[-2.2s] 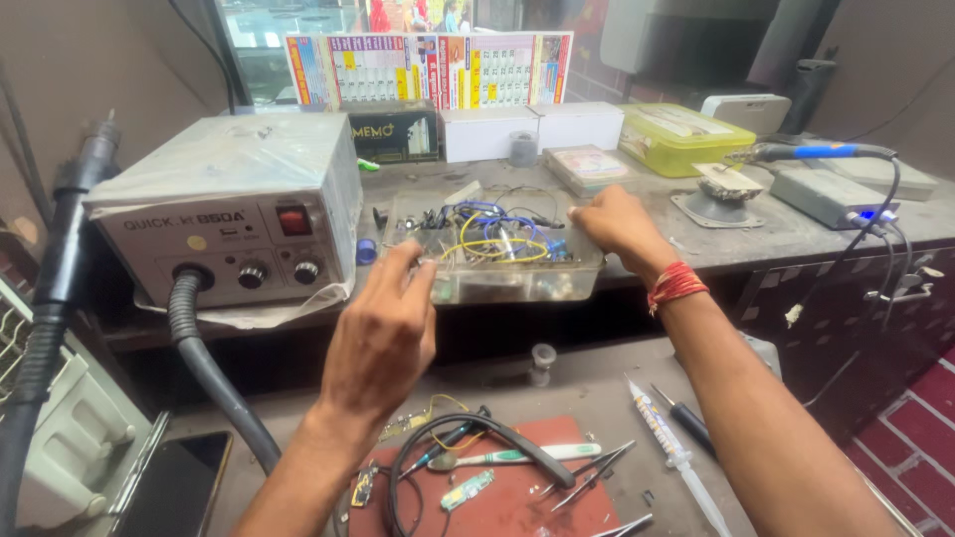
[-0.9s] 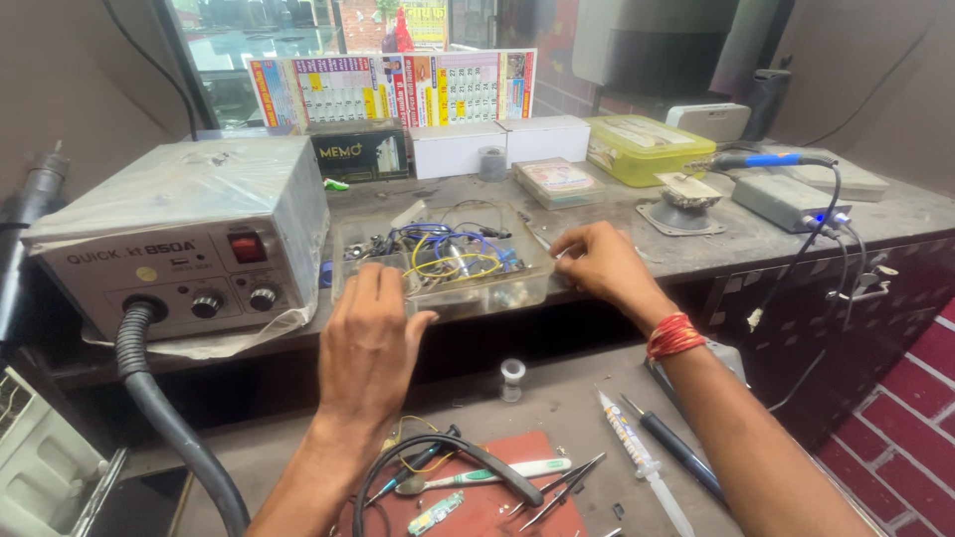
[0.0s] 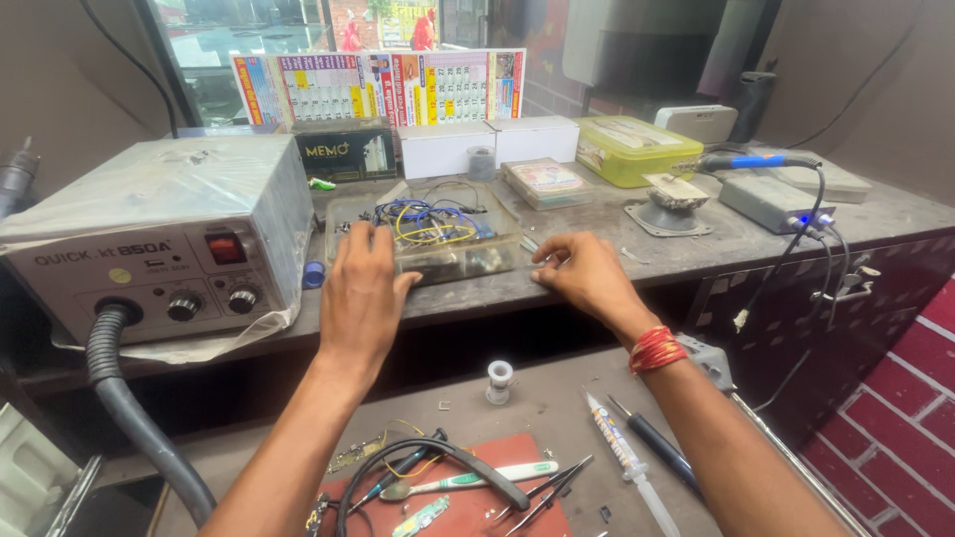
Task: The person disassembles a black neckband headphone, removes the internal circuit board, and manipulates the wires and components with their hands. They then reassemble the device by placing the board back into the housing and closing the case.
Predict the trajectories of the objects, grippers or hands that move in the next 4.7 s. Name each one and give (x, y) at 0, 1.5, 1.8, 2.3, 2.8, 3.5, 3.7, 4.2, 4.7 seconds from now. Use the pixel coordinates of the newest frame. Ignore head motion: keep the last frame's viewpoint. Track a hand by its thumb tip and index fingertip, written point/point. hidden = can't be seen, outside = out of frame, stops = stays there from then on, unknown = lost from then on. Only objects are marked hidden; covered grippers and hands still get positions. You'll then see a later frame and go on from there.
clear plastic tray of wires: (422, 236) (403, 185) (407, 185) (408, 198) stops
black neckband headphone: (418, 446) (418, 446) (418, 446) (418, 446) (418, 446) (467, 517) (467, 531) (461, 523) (449, 517)
left hand: (415, 278)/(388, 242) (397, 232)/(386, 204) (399, 224)/(384, 203) (424, 262)/(424, 234) (444, 405)/(435, 405) (448, 477)/(438, 475) (452, 481)/(443, 479) (435, 491)/(432, 477) (442, 493)/(440, 481)
right hand: (539, 276)/(540, 261) (457, 214)/(475, 216) (457, 206)/(467, 204) (447, 224)/(448, 194) (472, 376)/(460, 346) (482, 526)/(464, 498) (474, 519)/(460, 496) (490, 509)/(481, 492) outside/(469, 510)

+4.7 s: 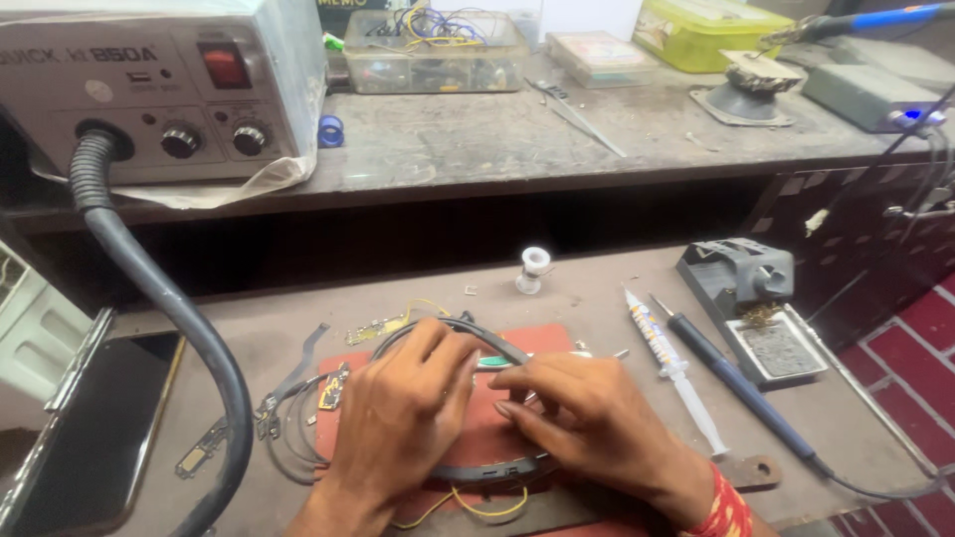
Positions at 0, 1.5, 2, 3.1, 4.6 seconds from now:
black neckband headphone: (466, 400) (460, 390) (459, 368) (454, 357) (453, 359)
white and green toothbrush: (492, 361) (492, 361) (492, 361) (529, 321) (640, 364)
small white spool: (533, 270) (533, 270) (533, 270) (533, 270) (579, 333)
left hand: (471, 365)/(469, 353) (397, 333)/(385, 325) (371, 308)/(377, 317) (362, 305)/(368, 305) (364, 310)/(369, 312)
right hand: (517, 414)/(499, 386) (543, 360)/(541, 339) (587, 308)/(578, 310) (581, 349)/(585, 327) (587, 350)/(607, 278)

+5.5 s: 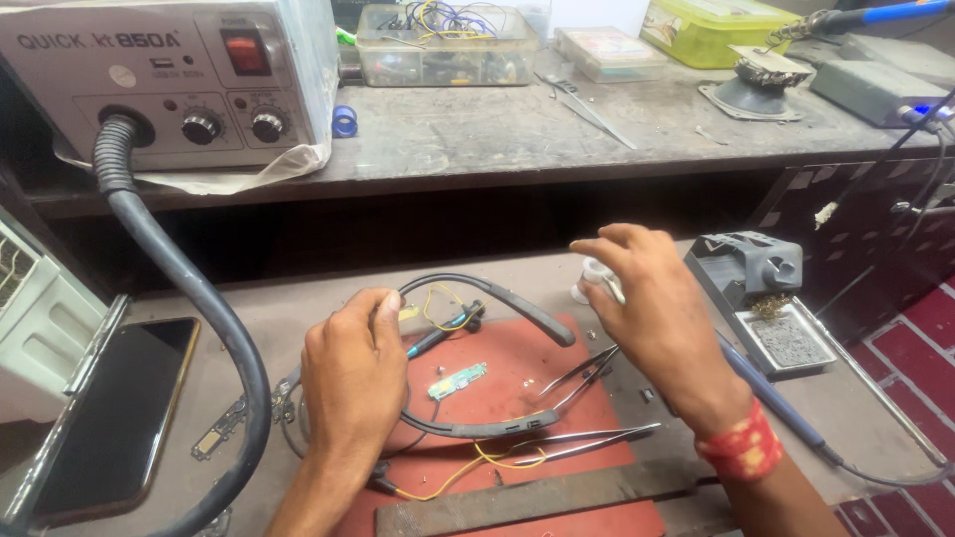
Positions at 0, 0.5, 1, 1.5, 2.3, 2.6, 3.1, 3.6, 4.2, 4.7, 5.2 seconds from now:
black neckband headphone: (466, 355) (445, 364) (448, 361) (472, 355) (473, 354) (479, 357) (480, 355) (479, 359) (483, 357) (487, 355) (491, 348)
small green circuit board: (457, 380) (450, 388) (434, 368) (413, 359) (392, 347) (378, 313) (388, 325) (387, 322) (390, 309) (411, 223) (437, 119)
small yellowish circuit board: (407, 313) (407, 313) (407, 313) (407, 313) (407, 313) (407, 313) (407, 313) (401, 317) (402, 304) (418, 143) (444, 107)
left hand: (390, 295)/(391, 298) (402, 300)/(407, 309) (385, 304)/(416, 283) (414, 305)/(424, 300) (372, 320)/(388, 299) (347, 293)/(361, 281) (358, 315)/(377, 290) (365, 323)/(377, 304) (368, 313)/(379, 289) (407, 164)/(416, 156) (406, 142)/(430, 129)
right hand: (584, 285)/(578, 243) (479, 396)/(453, 372) (453, 388)/(449, 370) (449, 384)/(417, 383) (434, 416)/(415, 374) (435, 417)/(417, 384) (437, 421)/(416, 388) (435, 426)/(416, 392) (435, 414)/(419, 381) (439, 414)/(423, 381) (437, 409)/(421, 369)

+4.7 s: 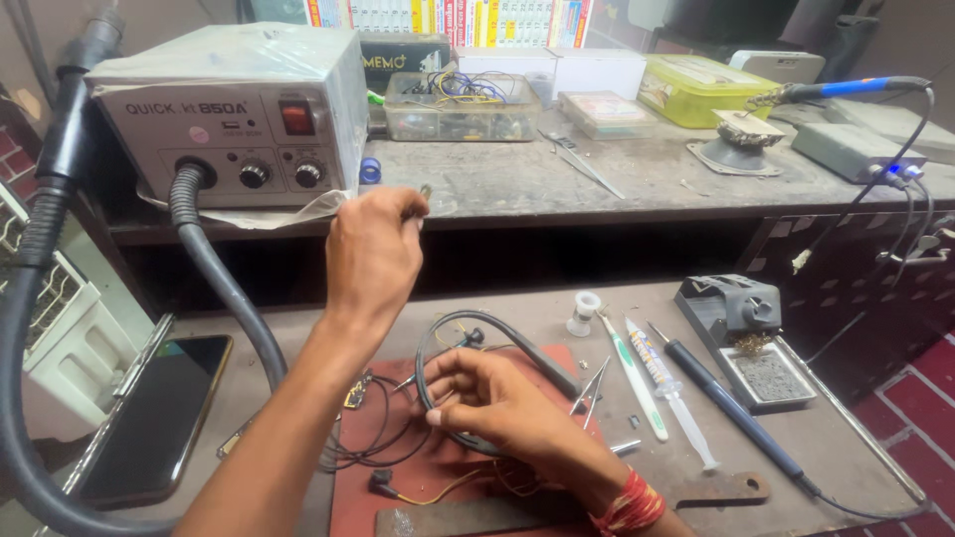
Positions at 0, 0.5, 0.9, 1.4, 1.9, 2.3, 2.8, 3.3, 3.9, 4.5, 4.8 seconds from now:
small green circuit board: (418, 256) (440, 176) (433, 197) stops
small yellowish circuit board: (424, 194) (446, 167) (440, 187) stops
thin black coiled cable: (376, 428) (376, 428) (376, 428) (376, 428) (376, 428) (376, 428) (376, 428) (348, 440) (323, 398) (314, 287) (370, 237)
small black and gold circuit board: (355, 394) (355, 394) (355, 394) (355, 394) (350, 399) (350, 398) hidden hidden (293, 424) stops
left hand: (415, 210)/(423, 204) (415, 192)/(435, 181) (397, 209)/(417, 181) (328, 321)/(352, 312) (335, 397)/(350, 366) (341, 392)/(358, 368) (332, 346)/(345, 334) (340, 393)/(351, 367) (328, 326)/(335, 316) (316, 207)/(315, 194) (324, 184)/(332, 160)

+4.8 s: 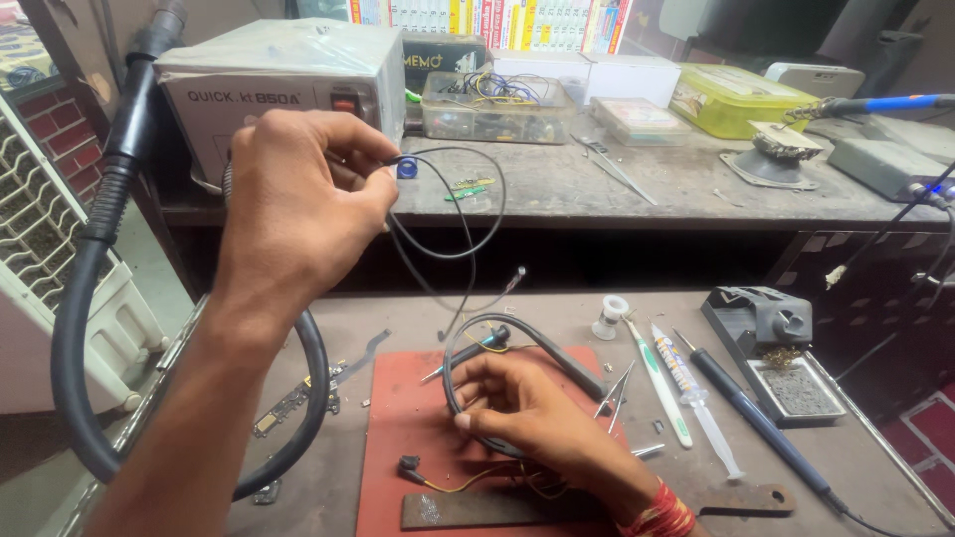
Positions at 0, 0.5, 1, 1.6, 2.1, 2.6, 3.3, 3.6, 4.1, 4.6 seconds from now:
black neckband headphone: (504, 373) (506, 367) (508, 367) (503, 369) (503, 366) (513, 351) (522, 344) (516, 347) (491, 377) (499, 385)
thin black coiled cable: (445, 216) (496, 143) (499, 62) (492, 56) (491, 9) (500, 41) (490, 164) stops
left hand: (382, 169)/(390, 147) (437, 155)/(439, 143) (467, 40)/(463, 27) (471, 71)/(465, 63) (476, 20)/(469, 12) (483, 50)/(481, 45) (464, 174)/(454, 156) (469, 254)/(454, 268) (443, 342)/(434, 332) (492, 334)/(487, 337)
right hand: (461, 420)/(447, 391) (466, 421)/(447, 392) (465, 420)/(448, 386) (463, 424)/(445, 388) (463, 422)/(442, 389) (465, 395)/(458, 362) (475, 373)/(470, 335) (469, 381)/(463, 341) (511, 332)/(500, 319) (522, 318)/(524, 303)

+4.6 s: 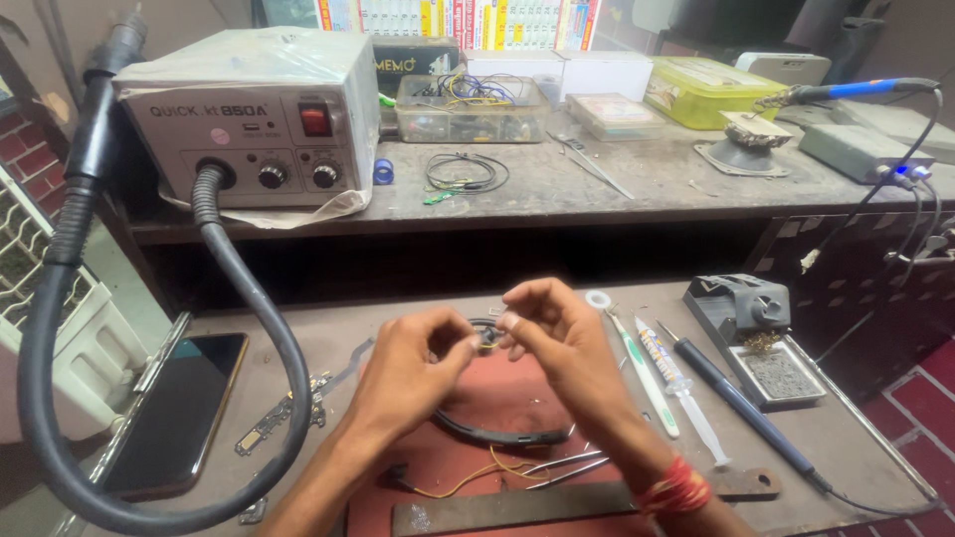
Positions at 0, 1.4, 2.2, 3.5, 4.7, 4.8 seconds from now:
black neckband headphone: (485, 391) (477, 374) (479, 341) (478, 345) (472, 321) (471, 314)
left hand: (475, 340)/(471, 342) (479, 337)/(472, 334) (449, 316)/(438, 376) (441, 321)/(459, 366) (419, 315)/(449, 356) (418, 313)/(445, 358)
right hand: (505, 322)/(506, 307) (518, 440)/(517, 429) (506, 394)/(501, 388) (513, 370)/(491, 389) (580, 291)/(554, 299) (584, 288)/(563, 295)

